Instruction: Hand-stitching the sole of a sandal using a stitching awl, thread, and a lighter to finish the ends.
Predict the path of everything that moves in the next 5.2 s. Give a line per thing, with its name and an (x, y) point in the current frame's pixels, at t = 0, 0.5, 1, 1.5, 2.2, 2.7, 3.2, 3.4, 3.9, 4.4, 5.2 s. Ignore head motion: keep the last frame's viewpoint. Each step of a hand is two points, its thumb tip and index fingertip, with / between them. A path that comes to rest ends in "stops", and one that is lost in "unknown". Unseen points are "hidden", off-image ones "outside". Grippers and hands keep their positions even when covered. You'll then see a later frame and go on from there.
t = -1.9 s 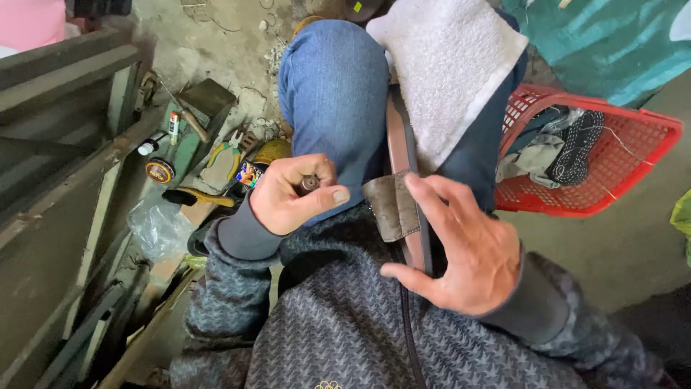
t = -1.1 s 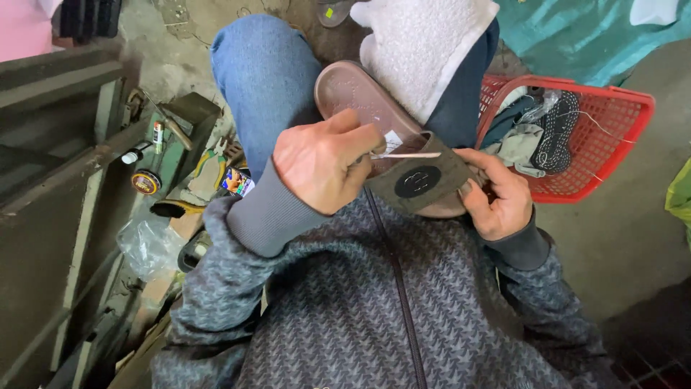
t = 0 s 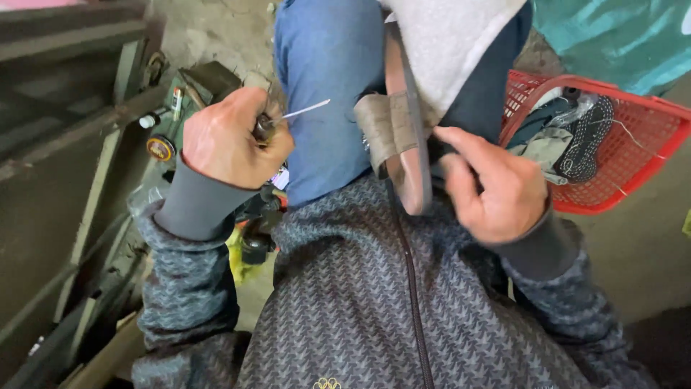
brown slide sandal with round logo: (399, 124) (399, 124) (399, 124) (399, 124) (423, 125) (415, 129) (415, 128) (435, 116) (431, 108) (436, 109) (441, 108)
wooden-handled stitching awl: (270, 123) (277, 132) (290, 136) (321, 121) (332, 123) (332, 114) (276, 94) (275, 124) (387, 151) (384, 108) hidden
thin dark stitching thread: (434, 132) (521, 113) (358, 96) stops
left hand: (277, 128)/(266, 129) (278, 132)/(273, 127) (305, 147)/(297, 144) (331, 139)/(318, 137) (339, 146)/(337, 138) (340, 134)/(336, 130) (284, 118)/(285, 93) (277, 148)/(282, 88) (365, 162)/(379, 142) (374, 121)/(388, 98) (394, 113)/(398, 88)
right hand: (454, 162)/(444, 129) outside (422, 145)/(444, 88) (510, 215)/(484, 167) (428, 204)/(471, 173) (412, 224)/(472, 194) (406, 183)/(444, 126) (415, 192)/(484, 93) (405, 187)/(495, 103) (406, 185)/(494, 107) (413, 186)/(491, 102)

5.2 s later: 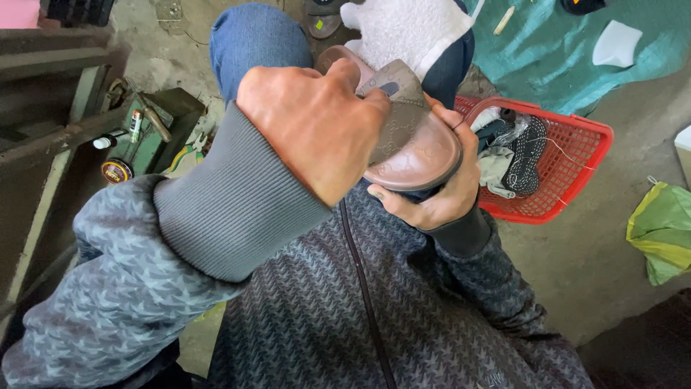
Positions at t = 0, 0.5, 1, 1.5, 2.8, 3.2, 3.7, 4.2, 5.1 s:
brown slide sandal with round logo: (399, 119) (388, 102) (384, 104) (408, 94) (373, 130) (378, 128) (372, 127) (369, 124) (372, 109)
wooden-handled stitching awl: hidden hidden (329, 136) (368, 98) hidden hidden hidden hidden (335, 127)
left hand: (358, 112)/(362, 92) (361, 115)/(376, 94) (323, 149)/(337, 131) (336, 119)/(362, 90) (307, 102)/(306, 97) (310, 88)/(303, 95) (310, 111)/(321, 99) (313, 102)/(327, 93) (322, 147)/(344, 126)
right hand: (377, 189)/(442, 110) (403, 161)/(417, 120) (367, 159)/(391, 113) (396, 148)/(423, 91) (394, 152)/(390, 136) (392, 151)/(389, 107) (384, 152)/(386, 111) (392, 151)/(390, 103) (371, 164)/(388, 116)

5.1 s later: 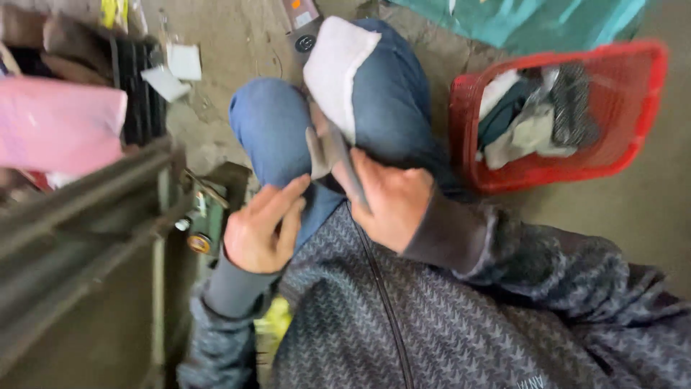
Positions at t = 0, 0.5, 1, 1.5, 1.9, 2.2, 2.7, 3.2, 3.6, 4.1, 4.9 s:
brown slide sandal with round logo: (333, 153) (343, 166) (349, 162) (332, 175) (309, 172) (291, 190) (293, 186) (291, 183) (317, 166) (324, 167) (324, 174)
wooden-handled stitching awl: (306, 184) (312, 182) (319, 178) (290, 193) (259, 205) (242, 210) (245, 208) (248, 207) (294, 183) (298, 186) (294, 205)
thin dark stitching thread: hidden (371, 143) (371, 143) (345, 150) (323, 155) (303, 161) (317, 164) (298, 181) (339, 153) stops
left hand: (301, 204)/(312, 180) (307, 189)/(323, 176) (320, 181)/(332, 167) (295, 192)/(301, 182) (271, 204)/(275, 196) (254, 214)/(255, 203) (253, 210)/(259, 200) (256, 207)/(260, 196) (295, 187)/(295, 180) (322, 191)/(301, 184) (313, 196)/(285, 221)
right hand: (354, 195)/(351, 150) (363, 193)/(360, 158) (370, 189)/(368, 158) (311, 240)/(335, 173) (331, 157)/(315, 124) (316, 151)/(314, 154) (480, 72)/(460, 48) (326, 190)/(317, 182) (370, 163)/(355, 154) (356, 169)/(337, 151) (354, 163)/(340, 134)

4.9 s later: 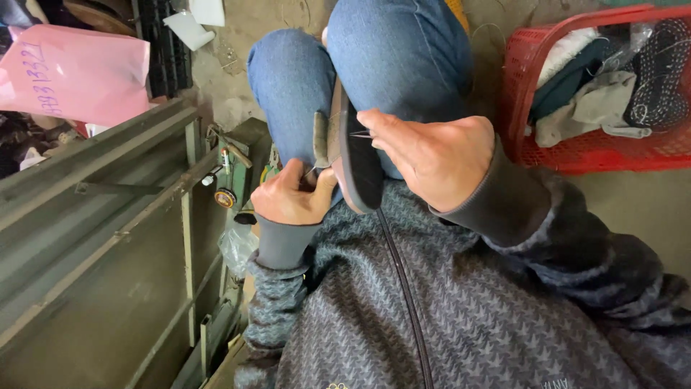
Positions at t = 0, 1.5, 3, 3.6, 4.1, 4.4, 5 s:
brown slide sandal with round logo: (348, 146) (312, 126) (333, 135) (337, 127) (314, 129) (317, 134) (355, 106)
wooden-handled stitching awl: (313, 175) (284, 199) (324, 153) (333, 155) (277, 200) (308, 229) (381, 216)
thin dark stitching thread: (361, 134) hidden hidden hidden (283, 169) (298, 185) (384, 159)
left hand: (334, 167)/(303, 191) (288, 199)/(282, 212) (314, 142)/(308, 145) (323, 146)/(319, 151) (304, 193)/(306, 195) (312, 197)/(301, 219) (371, 193)/(388, 174)
right hand: (382, 140)/(368, 108) (320, 216)/(320, 212) (337, 193)/(333, 131) (345, 185)/(333, 125) (339, 177)/(304, 131) (344, 182)/(314, 134) (412, 149)/(405, 95)

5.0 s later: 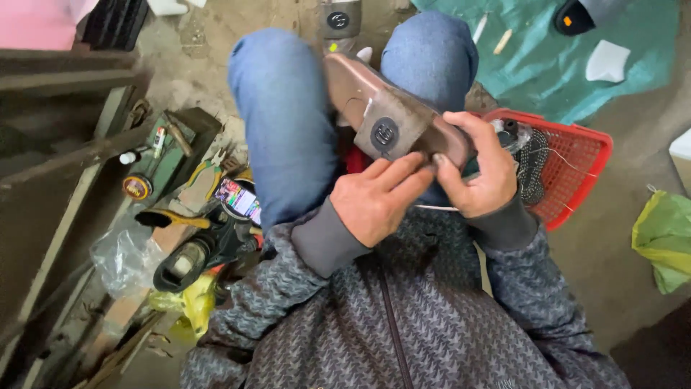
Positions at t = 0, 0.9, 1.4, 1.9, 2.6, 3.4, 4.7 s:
brown slide sandal with round logo: (394, 113) (435, 125) (417, 130) (410, 130) (407, 140) (453, 141) (386, 123)
wooden-handled stitching awl: (413, 206) (451, 235) (338, 152) (350, 166) (384, 178) (461, 189) (309, 184)
thin dark stitching thread: (428, 158) (463, 180) (422, 180) hidden hidden hidden (365, 158)
left hand: (412, 183)/(430, 171) (457, 200)/(481, 183) (369, 152)/(310, 96) (359, 168)/(381, 145) (397, 198)/(406, 195) (479, 197)/(500, 183) (335, 170)/(344, 187)
right hand: (436, 161)/(448, 116) (465, 179)/(458, 167) (443, 191)/(441, 185) (450, 176)/(439, 162) (427, 188)/(422, 174) (479, 199)/(477, 200) (413, 132)/(424, 149)

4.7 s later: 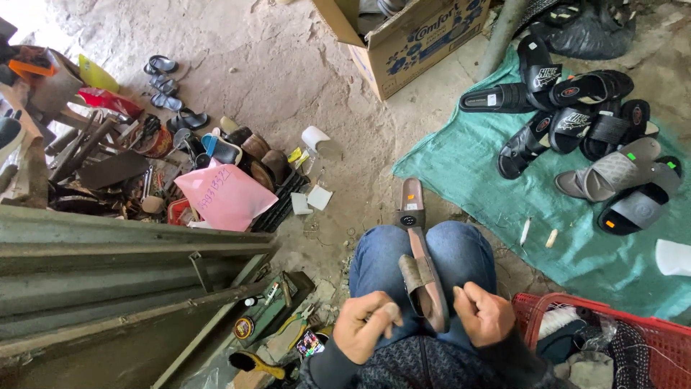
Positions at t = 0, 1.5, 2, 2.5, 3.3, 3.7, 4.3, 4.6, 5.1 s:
brown slide sandal with round logo: (423, 281) (423, 281) (420, 271) (416, 274) (441, 264) (437, 268) (438, 271) (443, 275) (448, 278)
wooden-handled stitching awl: (373, 317) (389, 306) (402, 309) (402, 308) (366, 283) (411, 296) (426, 266) (431, 262) (434, 263)
left hand: (391, 309)/(397, 323) (402, 304)/(403, 297) (410, 312)/(417, 293) (411, 306)/(418, 289) (364, 296)/(371, 275) (405, 301)/(422, 289) (408, 274)/(413, 265) stops
right hand: (457, 294)/(468, 309) (486, 306)/(481, 321) (429, 324)/(457, 308) (428, 337)/(440, 279) (427, 304)/(477, 260) (426, 309)/(476, 263) (430, 321)/(474, 267) (437, 323)/(478, 267) (443, 327)/(481, 267)

